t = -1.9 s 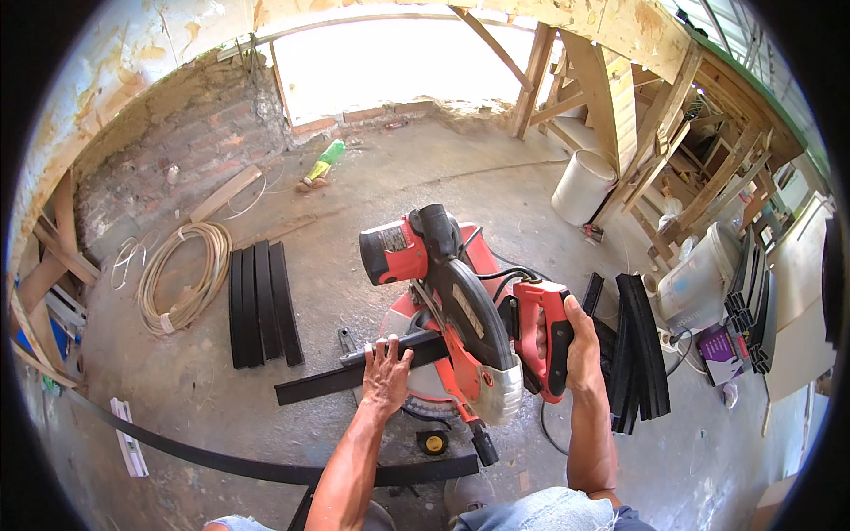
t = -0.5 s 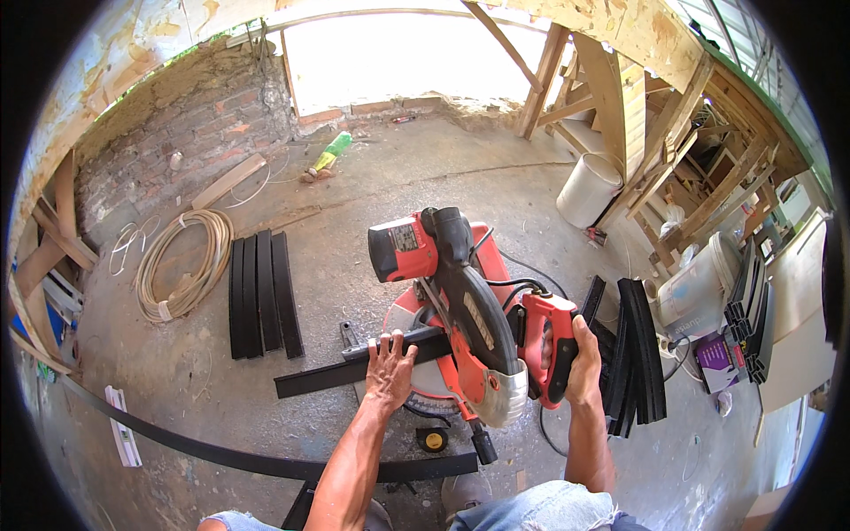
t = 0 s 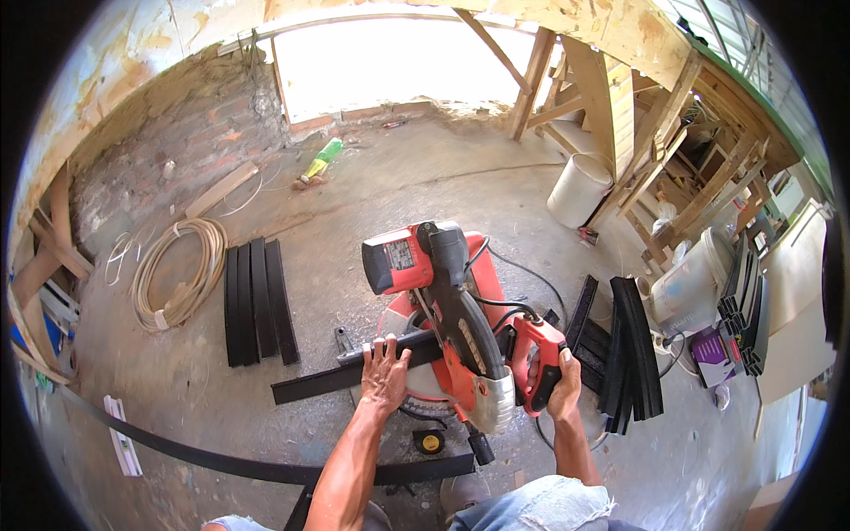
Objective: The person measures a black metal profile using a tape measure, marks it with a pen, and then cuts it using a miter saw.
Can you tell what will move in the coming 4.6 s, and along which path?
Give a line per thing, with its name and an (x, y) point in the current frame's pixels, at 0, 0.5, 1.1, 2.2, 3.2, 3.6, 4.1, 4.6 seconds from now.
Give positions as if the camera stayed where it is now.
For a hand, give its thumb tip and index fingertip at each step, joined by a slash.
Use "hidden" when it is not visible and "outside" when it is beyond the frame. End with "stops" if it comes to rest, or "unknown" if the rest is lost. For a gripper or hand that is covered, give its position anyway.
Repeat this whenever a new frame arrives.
red miter saw cutting head: (465, 325) (472, 280) (459, 239) (453, 234) stops
short black metal profile: (353, 373) (354, 372) (348, 368) (159, 343) (271, 340) (174, 354) (197, 354) (200, 356)
black and yellow tape measure: (430, 442) (430, 442) (430, 442) (432, 429) (378, 344) (436, 347) (419, 379) (423, 385)
left hand: (401, 380)/(405, 352) (399, 380)/(404, 351) (299, 383)/(287, 401) (154, 318)/(163, 317) (303, 318)/(288, 325) (114, 307)/(148, 310) (111, 329)/(160, 299) (110, 335)/(161, 301)
right hand: (570, 349)/(535, 357) (553, 230)/(528, 255) (536, 177)/(515, 184) (436, 439)/(426, 412) (385, 360)/(379, 312) (427, 352)/(417, 335) (408, 376)/(395, 364) (411, 389)/(399, 373)

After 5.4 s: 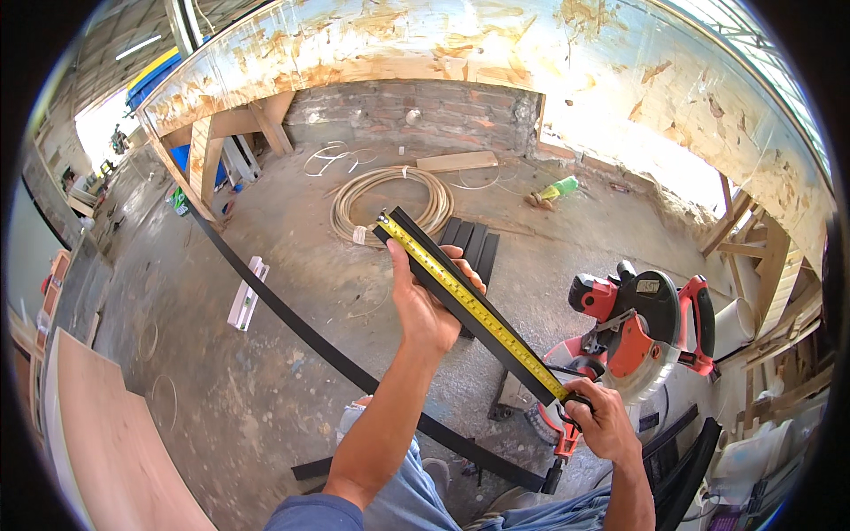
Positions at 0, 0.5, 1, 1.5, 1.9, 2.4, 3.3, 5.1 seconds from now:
short black metal profile: (470, 305) (466, 307) (492, 318) (495, 321) (496, 320) (494, 320) (481, 317) (341, 448)
black and yellow tape measure: (576, 405) (578, 398) (577, 388) (577, 388) (576, 389) (575, 388) (583, 388) (509, 426)
left hand: (383, 245)/(456, 253) (356, 239)/(419, 241) (326, 231)/(383, 228) (323, 228)/(383, 226) (325, 227)/(383, 226) (323, 227)/(382, 226) (333, 217)/(385, 223) (292, 467)/(284, 477)
right hand: (573, 406)/(570, 392) (570, 400)/(575, 378) (572, 396)/(583, 368) (574, 394)/(586, 371) (573, 393)/(585, 366) (572, 392)/(584, 367) (575, 395)/(585, 369) (496, 448)/(501, 429)

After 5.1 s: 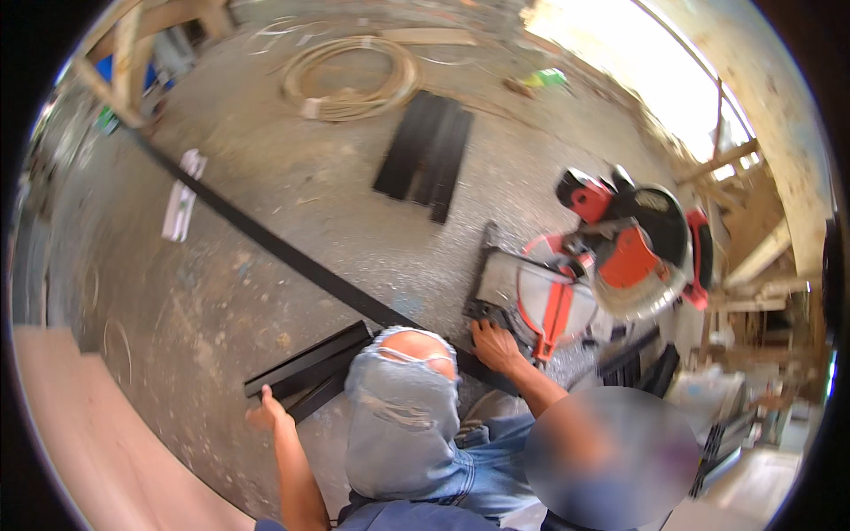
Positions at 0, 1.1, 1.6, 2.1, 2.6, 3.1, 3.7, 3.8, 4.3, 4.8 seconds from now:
short black metal profile: (308, 361) hidden (364, 345) stops
black and yellow tape measure: (483, 325) (490, 344) (490, 344) (490, 344) (490, 344) (490, 344) (490, 344) (490, 344) (474, 330) (448, 328)
long black metal profile: (299, 262) (343, 272) (394, 285) (476, 275) (476, 261) (479, 264) (497, 271) stops
left hand: (259, 389)/(253, 403) (237, 225)/(282, 220) (174, 206)/(196, 196) (302, 221)/(315, 216) (327, 211)/(335, 208) (335, 214)/(340, 213) (350, 224)/(342, 233) (361, 235)/(354, 239) (434, 302)/(434, 296) (441, 337)/(450, 312)
right hand: (471, 349)/(476, 328) (527, 356)/(523, 327) (572, 347)/(577, 334) (612, 324)/(623, 315) (611, 309)/(627, 308) (614, 310)/(629, 308) (617, 322)/(634, 323) (586, 335)/(603, 328) (461, 346)/(472, 330) (442, 344)/(466, 315)

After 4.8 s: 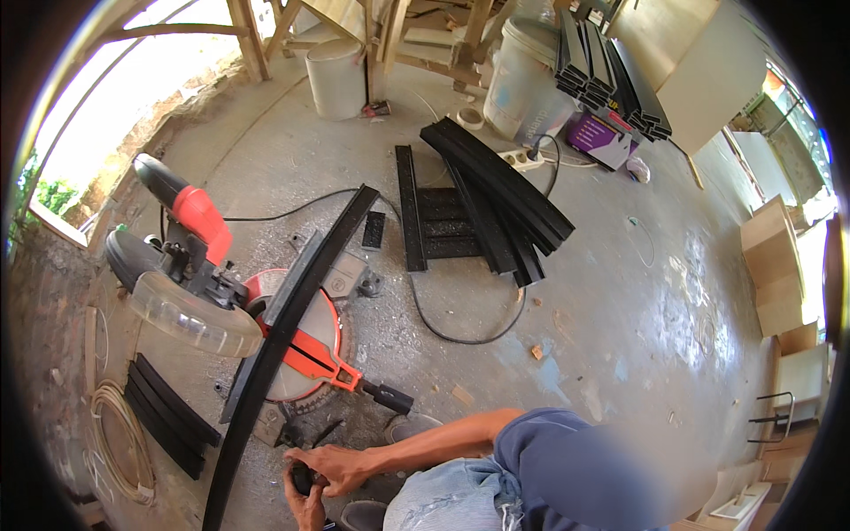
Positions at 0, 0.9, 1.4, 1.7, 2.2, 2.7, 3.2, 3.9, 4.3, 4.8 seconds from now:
black and yellow tape measure: (304, 478) (218, 501) (219, 493) (226, 501) stops
black pen: (327, 433) (327, 433) (327, 433) (327, 433) (327, 433) (327, 433) (270, 476) (265, 335) stops
left hand: (316, 481)/(295, 460) (226, 488)/(226, 489) (228, 486)/(228, 488) stops
right hand: (319, 489)/(291, 459) (377, 187)/(383, 190) (377, 188)/(378, 192) (389, 195)/(394, 193) (359, 451)/(352, 444) (390, 458)/(388, 448) (377, 469)/(373, 464) (282, 331)/(281, 332) (288, 339)/(288, 339) (290, 340)/(289, 340)

